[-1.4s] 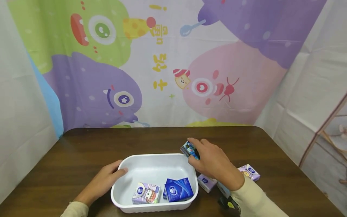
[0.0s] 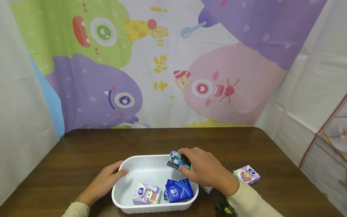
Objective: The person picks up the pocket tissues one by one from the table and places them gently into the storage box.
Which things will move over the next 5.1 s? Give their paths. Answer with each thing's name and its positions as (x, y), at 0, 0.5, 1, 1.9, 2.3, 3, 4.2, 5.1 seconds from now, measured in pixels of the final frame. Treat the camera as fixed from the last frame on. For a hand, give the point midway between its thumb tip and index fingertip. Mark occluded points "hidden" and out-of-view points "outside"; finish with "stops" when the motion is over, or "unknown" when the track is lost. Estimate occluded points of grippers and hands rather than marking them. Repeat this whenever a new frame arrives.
black and teal tissue pack: (179, 162) (177, 164) (176, 172) stops
lavender tissue pack with yellow cartoon: (208, 189) (208, 189) (208, 189) (208, 189) (208, 189) (208, 189) (208, 189) (208, 178)
right hand: (177, 157) (176, 162) (176, 164) (182, 160) (185, 158) (191, 157) (198, 164) (205, 174)

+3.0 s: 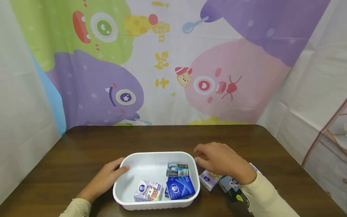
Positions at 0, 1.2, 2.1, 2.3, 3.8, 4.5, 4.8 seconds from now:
right hand: (192, 155) (199, 161) (206, 171) (207, 172) (201, 171) stops

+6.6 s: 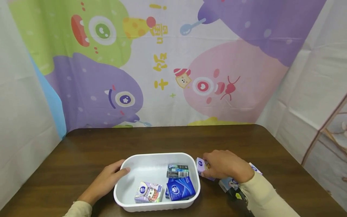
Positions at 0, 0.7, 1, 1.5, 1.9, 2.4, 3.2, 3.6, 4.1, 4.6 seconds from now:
lavender tissue pack with yellow cartoon: (205, 168) (204, 163) (203, 156) (202, 154) (199, 153) (194, 151) (183, 157) (181, 160) (181, 163) (178, 164)
right hand: (200, 166) (200, 161) (201, 155) (200, 153) (196, 152) (191, 149) (178, 155) (177, 157) (176, 160) (180, 159)

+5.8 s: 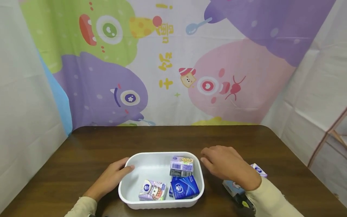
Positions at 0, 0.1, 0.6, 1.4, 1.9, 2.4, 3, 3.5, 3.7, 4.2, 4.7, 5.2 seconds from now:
light blue tissue pack: (234, 187) (234, 187) (234, 187) (234, 187) (236, 188) (233, 187) (232, 185) (231, 184) (227, 183) (223, 182) (218, 179) (213, 172)
right hand: (199, 155) (200, 156) (208, 164) (219, 176) (222, 176) (217, 175) (220, 179) (218, 178) (213, 176) (213, 176) (209, 173) (204, 164)

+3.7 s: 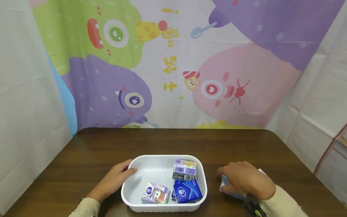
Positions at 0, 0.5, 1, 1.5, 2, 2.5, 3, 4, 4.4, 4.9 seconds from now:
light blue tissue pack: (230, 188) (227, 187) (222, 183) (217, 176) (213, 170) (210, 164) (206, 158) (189, 154) (180, 162) (168, 169)
right hand: (217, 180) (217, 180) (212, 178) (207, 168) (205, 160) (203, 155) (198, 149) (182, 149) (172, 154) (161, 160)

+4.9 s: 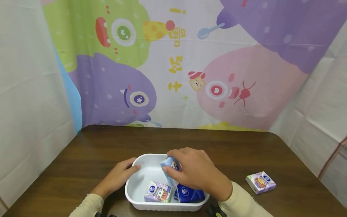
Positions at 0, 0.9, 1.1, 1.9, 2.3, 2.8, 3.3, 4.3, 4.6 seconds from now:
light blue tissue pack: (171, 169) (162, 181) (161, 181) (155, 183) stops
right hand: (165, 159) (157, 174) (156, 174) (160, 173) (172, 170) (193, 162) (208, 160) (220, 162) (224, 164)

